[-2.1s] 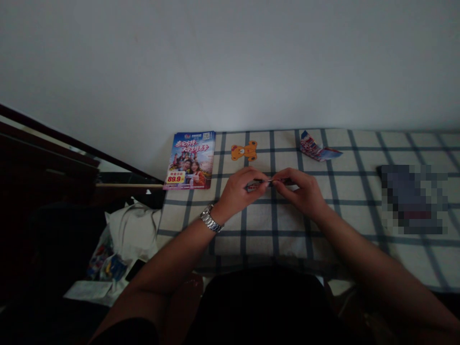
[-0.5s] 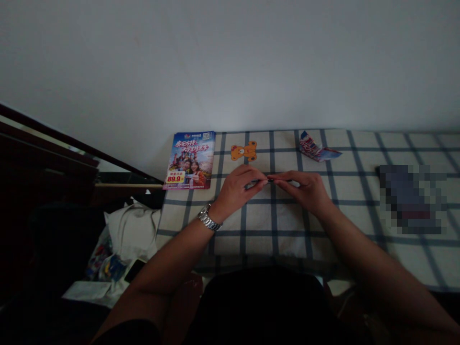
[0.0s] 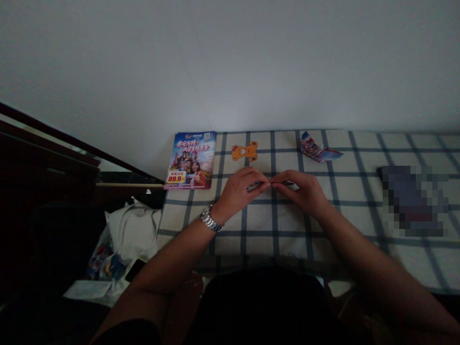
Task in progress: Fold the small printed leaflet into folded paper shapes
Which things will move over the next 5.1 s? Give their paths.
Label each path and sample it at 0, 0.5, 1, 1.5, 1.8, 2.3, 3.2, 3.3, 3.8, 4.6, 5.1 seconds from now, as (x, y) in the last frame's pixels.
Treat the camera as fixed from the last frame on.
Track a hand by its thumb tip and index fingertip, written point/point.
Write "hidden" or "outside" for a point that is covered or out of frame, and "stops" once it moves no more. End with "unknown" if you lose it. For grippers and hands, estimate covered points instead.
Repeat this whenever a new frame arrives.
folded leaflet paper boat: (271, 181) (271, 179) (271, 181) (269, 179) (269, 179) (269, 179) (272, 173) (273, 171) (275, 171) (272, 173) (271, 173)
left hand: (270, 186)/(267, 185) (265, 180)/(264, 181) (266, 183)/(266, 183) (262, 178)/(262, 179) (263, 178)/(262, 179) (267, 183)/(266, 179) (268, 183)/(268, 179) (271, 185)/(270, 180) (273, 186)/(272, 179) (266, 188)/(271, 176) (263, 184)/(268, 172)
right hand: (274, 187)/(271, 186) (278, 180)/(276, 180) (275, 183)/(274, 182) (278, 181)/(274, 180) (278, 180)/(275, 179) (277, 181)/(274, 179) (273, 182)/(274, 178) (274, 182)/(275, 179) (274, 183)/(276, 180) (271, 185)/(272, 170) (269, 187)/(274, 175)

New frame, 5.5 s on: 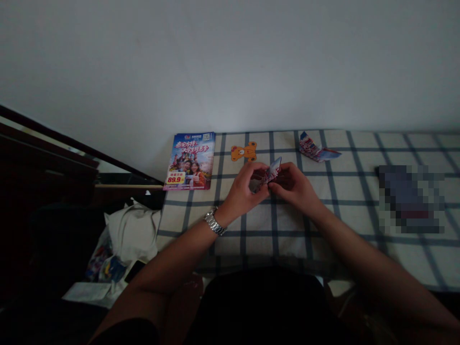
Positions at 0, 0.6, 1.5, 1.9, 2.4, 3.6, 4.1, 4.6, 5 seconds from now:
left hand: (266, 186)/(267, 170) (264, 185)/(266, 170) (267, 183)/(265, 169) (265, 182)/(263, 167) (268, 181)/(265, 168) (257, 176)/(259, 175) (257, 180)/(262, 178) (254, 175)/(260, 169) (252, 174)/(256, 172)
right hand: (270, 187)/(276, 175) (269, 186)/(273, 176) (269, 185)/(274, 175) (269, 185)/(275, 176) (273, 186)/(277, 173) (282, 179)/(289, 158) (283, 177)/(283, 159) (286, 174)/(283, 169) (286, 174)/(284, 168)

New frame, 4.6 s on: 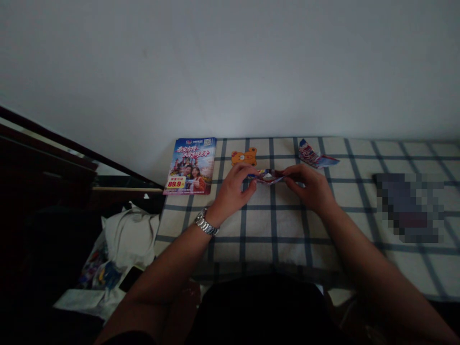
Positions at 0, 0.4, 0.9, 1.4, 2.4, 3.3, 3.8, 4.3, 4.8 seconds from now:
folded leaflet paper boat: (313, 157) (313, 157) (312, 156) (312, 158) (286, 163) (273, 173) (272, 175) (270, 178) (271, 178)
left hand: (254, 181)/(260, 175) (253, 180)/(256, 178) (253, 180)/(257, 177) (256, 180)/(260, 178) (258, 182)/(259, 176) (259, 183)/(259, 178) (259, 183)/(259, 177) (258, 185)/(258, 177) (258, 179)/(262, 166)
right hand: (285, 180)/(283, 175) (286, 180)/(284, 174) (315, 161)/(321, 152) (317, 164)/(322, 157) (297, 172)/(301, 166) (287, 179)/(289, 173) (287, 181)/(287, 176) (286, 187)/(284, 185) (285, 188)/(283, 186)

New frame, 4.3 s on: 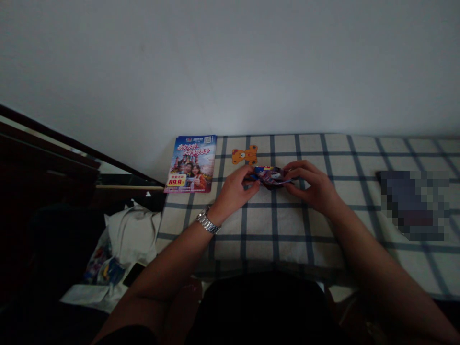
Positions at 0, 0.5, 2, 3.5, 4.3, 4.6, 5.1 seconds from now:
folded leaflet paper boat: (272, 183) (272, 183) (269, 184) (273, 183) (272, 182) (272, 182) (293, 159)
folded leaflet paper boat: (271, 175) (271, 176) (270, 179) (273, 179) (272, 179) (272, 179) (293, 157)
left hand: (259, 182)/(258, 175) (259, 177)/(262, 163) (258, 174)/(259, 174) (268, 193)/(266, 174) (267, 192)/(267, 172) (267, 192)/(269, 173) (262, 182)/(263, 167)
right hand: (287, 185)/(285, 182) (286, 186)/(284, 184) (279, 198)/(275, 172) (281, 194)/(278, 173) (280, 195)/(278, 171) (283, 188)/(282, 176) (301, 168)/(306, 160)

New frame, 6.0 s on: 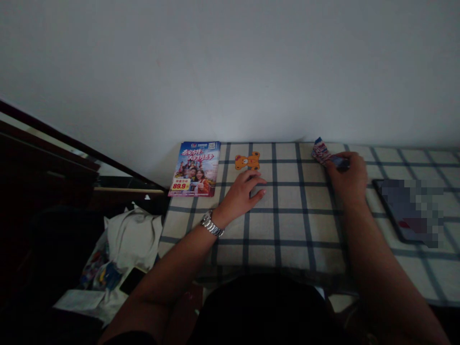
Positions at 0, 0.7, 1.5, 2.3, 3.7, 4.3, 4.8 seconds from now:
colorful printed leaflet: (196, 169) (196, 169) (196, 169) (197, 169) (259, 178) (264, 181) (265, 181)
left hand: (264, 191)/(267, 185) (264, 194)/(267, 186) (201, 197)/(203, 183) (197, 189)/(198, 190) (279, 210)/(277, 204) (258, 190)/(261, 176) (259, 191)/(261, 176)
right hand: (329, 164)/(336, 158) (302, 175)/(299, 168) (290, 183)/(286, 175) (290, 182)/(286, 175) (281, 192)/(274, 177) (280, 194)/(277, 182) (281, 197)/(278, 184)

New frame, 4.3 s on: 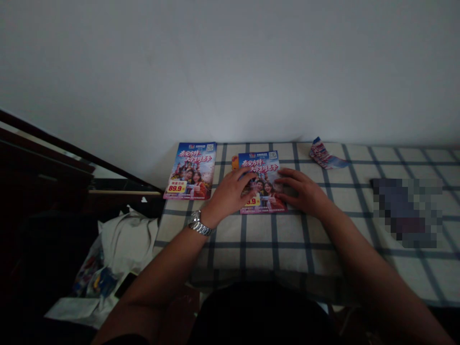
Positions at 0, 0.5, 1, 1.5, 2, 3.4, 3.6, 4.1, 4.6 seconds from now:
colorful printed leaflet: (262, 182) (262, 182) (262, 182) (262, 182) (262, 182) (265, 184) (265, 184) (265, 185) (267, 193)
left hand: (256, 191)/(258, 177) (256, 192)/(258, 178) (255, 192)/(258, 178) (257, 194)/(260, 181) (260, 220)/(263, 198) (256, 194)/(259, 184) (255, 190)/(259, 181) stops
right hand: (278, 196)/(274, 183) (279, 198)/(275, 185) (279, 216)/(271, 199) (280, 213)/(273, 200) (279, 212)/(274, 199) (280, 190)/(280, 188) (279, 187)/(281, 185) (278, 190)/(277, 188) (279, 191)/(277, 188)

